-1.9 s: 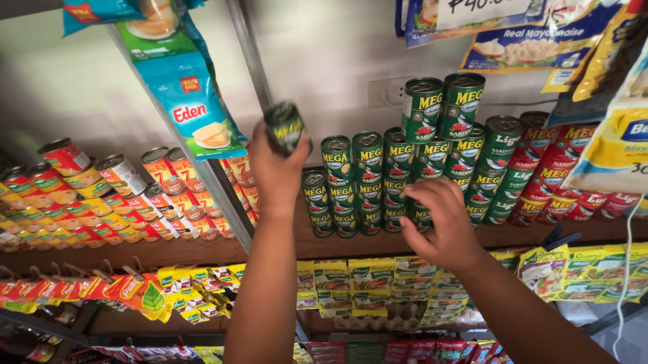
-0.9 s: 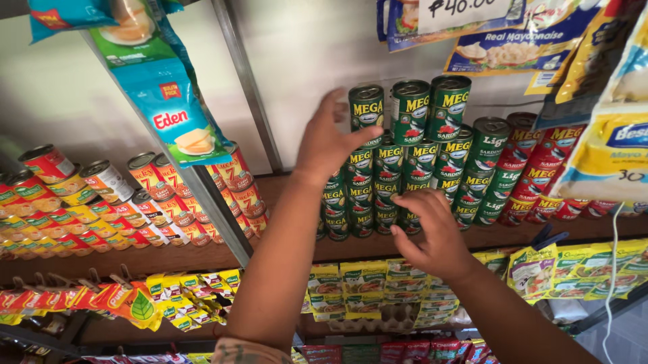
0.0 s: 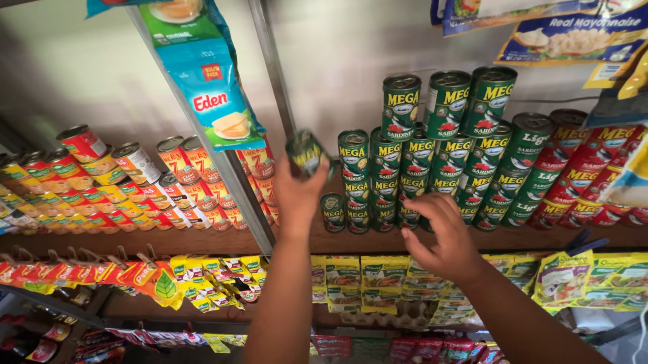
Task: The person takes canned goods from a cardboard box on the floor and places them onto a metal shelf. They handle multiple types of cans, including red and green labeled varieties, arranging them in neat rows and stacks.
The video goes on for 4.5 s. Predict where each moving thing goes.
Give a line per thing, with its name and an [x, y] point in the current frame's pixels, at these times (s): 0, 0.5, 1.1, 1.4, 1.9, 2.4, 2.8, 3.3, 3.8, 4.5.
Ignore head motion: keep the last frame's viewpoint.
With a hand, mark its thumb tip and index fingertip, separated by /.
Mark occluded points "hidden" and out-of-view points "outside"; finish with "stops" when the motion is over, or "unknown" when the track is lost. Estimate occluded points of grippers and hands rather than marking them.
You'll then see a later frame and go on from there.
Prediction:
green Mega sardines can: [306, 154] [361, 102] [368, 105] [365, 99] [361, 88] [371, 94] [379, 99] [367, 109] [369, 111] [374, 107]
green Mega sardines can: [489, 100] [489, 100] [489, 100] [498, 97] [519, 99] [504, 90] [509, 99] [493, 103] [488, 104] [494, 100]
left hand: [327, 162]/[307, 152] [376, 115]/[360, 88] [380, 109]/[343, 60] [444, 94]/[419, 36] [463, 108]/[433, 69] [427, 107]/[395, 74] [413, 104]/[387, 69] [376, 131]/[350, 78] [379, 134]/[367, 95] [337, 220]/[327, 185]
right hand: [406, 230]/[407, 202] [409, 234]/[409, 206] [497, 135]/[526, 106] [481, 97]/[508, 59] [501, 97]/[522, 61] [464, 90]/[498, 31] [498, 97]/[521, 80] [479, 105]/[507, 78] [470, 100]/[508, 61] [406, 220]/[403, 195]

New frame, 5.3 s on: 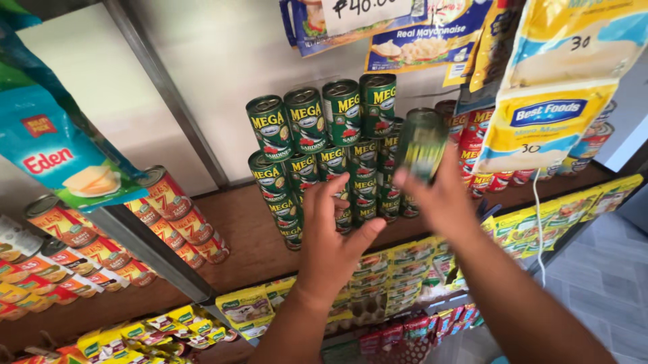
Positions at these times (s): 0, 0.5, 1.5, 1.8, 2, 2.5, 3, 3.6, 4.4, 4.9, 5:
green Mega sardines can: [420, 148] [425, 95] [417, 97] [443, 94] [438, 113] [367, 178] [342, 208] [317, 243] [359, 223] [424, 150] [421, 148]
green Ligo sardines can: [420, 140] [420, 140] [420, 140] [420, 140] [420, 138] [421, 133] [430, 127] [371, 222] [375, 222] stops
left hand: [385, 224]/[346, 177] [313, 213]/[296, 191] [301, 221]/[288, 203] [369, 192]/[359, 167] [450, 144]/[394, 89] [387, 186]/[356, 155] [362, 217]/[334, 188] [336, 253]/[315, 226] [375, 240]/[345, 210] [291, 219]/[263, 203] [277, 224]/[248, 211]
right hand: [398, 176]/[422, 139] [409, 110]/[421, 81] [409, 114]/[425, 92] [440, 106]/[455, 74] [431, 140]/[442, 95] [414, 133]/[421, 91] [420, 138]/[430, 95] [366, 234]/[367, 212] [374, 253]/[366, 200] [415, 167]/[438, 127] [414, 164]/[433, 124]

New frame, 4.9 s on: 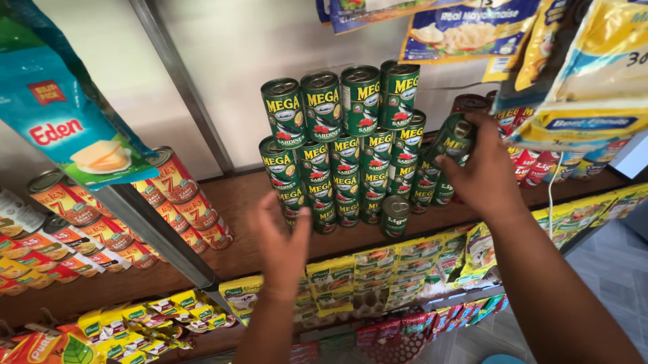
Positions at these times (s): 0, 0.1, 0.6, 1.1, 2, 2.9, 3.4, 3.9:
green Mega sardines can: [453, 142] [449, 139] [443, 130] stops
green Mega sardines can: [399, 95] [399, 95] [399, 95] [399, 95] [399, 95] [410, 86] [404, 94] [406, 92]
green Ligo sardines can: [395, 215] [395, 215] [395, 215] [395, 215] [452, 118] [474, 77] [453, 89] [456, 82]
left hand: [306, 208]/[277, 189] [289, 213]/[260, 197] [288, 224]/[265, 206] [288, 225]/[267, 207] [301, 224]/[281, 206] [421, 82]/[400, 33] [423, 88]/[411, 34] [421, 92]/[409, 44]
right hand: [439, 159]/[470, 117] [438, 157]/[463, 114] [440, 151]/[447, 113] [432, 164]/[451, 146] [428, 128]/[472, 97] [451, 66]/[495, 27] [451, 75]/[467, 60] [442, 97]/[463, 56]

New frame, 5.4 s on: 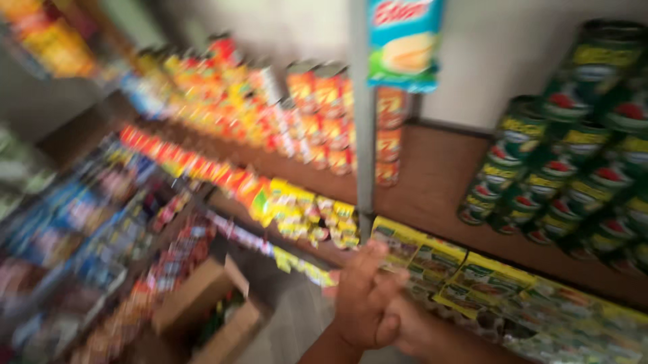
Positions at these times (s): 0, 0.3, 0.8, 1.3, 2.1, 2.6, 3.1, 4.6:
left hand: [387, 301]/[377, 256] [276, 300]/[304, 283] outside outside outside outside outside outside
right hand: [384, 260]/[354, 254] outside/[297, 315] outside outside outside outside outside outside

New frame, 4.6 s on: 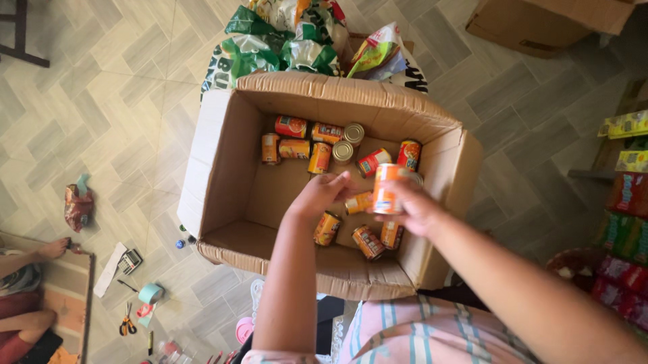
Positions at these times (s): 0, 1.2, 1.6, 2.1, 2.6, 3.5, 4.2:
orange Argentina beef loaf can: [390, 189] [423, 215] [405, 221] [432, 237] [436, 257] outside hidden
yellow-orange Argentina can: [326, 229] [352, 209] [379, 211] [402, 236] [399, 247] outside hidden
yellow-orange Argentina can: [294, 149] [294, 149] [294, 149] [289, 181] [298, 207] outside hidden
left hand: [345, 182]/[350, 191] [343, 199]/[357, 192] [348, 183]/[368, 188] [292, 187]/[287, 171] [295, 210]/[301, 202] outside unknown
right hand: [385, 185]/[378, 180] [430, 197]/[402, 191] [417, 205]/[387, 203] [450, 220]/[415, 224] [455, 233]/[413, 234] outside unknown

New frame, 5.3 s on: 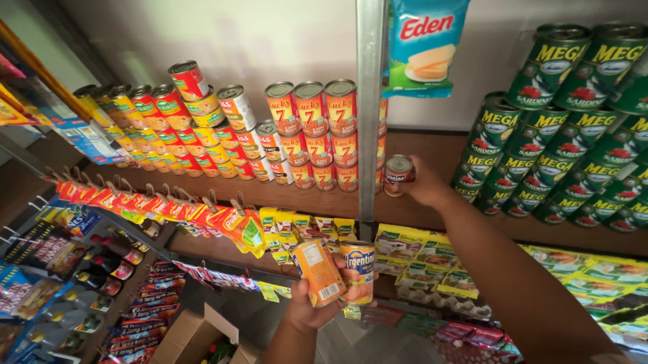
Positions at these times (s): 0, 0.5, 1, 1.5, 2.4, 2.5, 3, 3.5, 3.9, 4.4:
yellow-orange Argentina can: [356, 272] [366, 278] [370, 279] [394, 261] [401, 149] stops
yellow-orange Argentina can: [319, 272] [330, 277] [336, 278] [339, 272] [330, 275] [331, 275] [333, 277] [334, 277] [346, 261] [426, 184]
left hand: [300, 283]/[339, 265] [307, 287]/[348, 269] [313, 291]/[352, 271] [321, 280]/[356, 253] [339, 290]/[348, 262] [339, 289]/[348, 262] [342, 292]/[350, 262] [341, 290]/[351, 263] [359, 265]/[354, 246] [361, 256]/[353, 227]
right hand: [394, 189]/[400, 163] [395, 192]/[400, 163] [389, 192]/[406, 162] [390, 263]/[386, 242] [388, 167]/[398, 145] [389, 165]/[401, 144] [389, 170]/[396, 146] [390, 173]/[398, 148] [405, 199]/[416, 172] [420, 202]/[419, 177]

